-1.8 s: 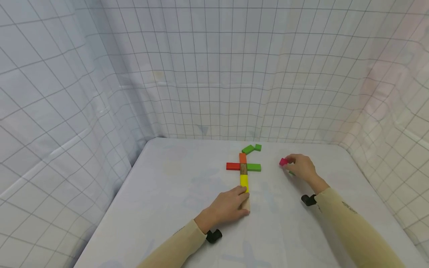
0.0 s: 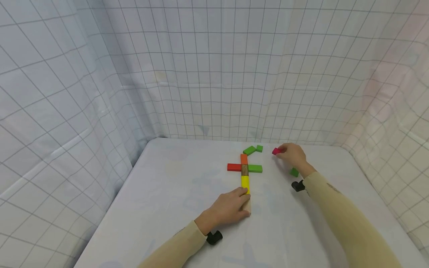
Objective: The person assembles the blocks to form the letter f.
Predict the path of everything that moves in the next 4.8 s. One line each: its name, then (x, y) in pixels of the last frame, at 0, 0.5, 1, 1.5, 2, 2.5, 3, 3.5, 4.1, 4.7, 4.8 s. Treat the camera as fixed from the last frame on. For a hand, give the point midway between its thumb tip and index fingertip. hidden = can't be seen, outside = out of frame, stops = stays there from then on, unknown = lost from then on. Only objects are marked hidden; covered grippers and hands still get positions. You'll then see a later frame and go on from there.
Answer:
small magenta square block: (276, 151) (270, 148) (269, 150) stops
right hand: (270, 152) (264, 149) (263, 151) (262, 152) (261, 152) (261, 152) (260, 152) (262, 149) (268, 150) (283, 158) (286, 160)

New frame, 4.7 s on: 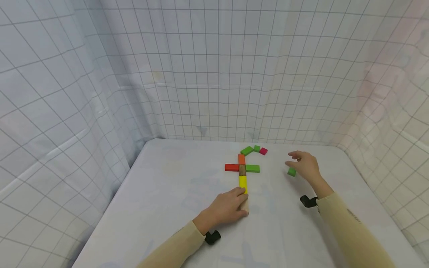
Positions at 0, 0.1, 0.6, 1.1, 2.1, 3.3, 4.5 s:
small green square block: (292, 172) (292, 172) (292, 172) (292, 171) (292, 171) (286, 164) (275, 155)
right hand: (280, 158) (282, 160) (286, 168) (287, 171) (286, 172) (281, 165) (269, 156)

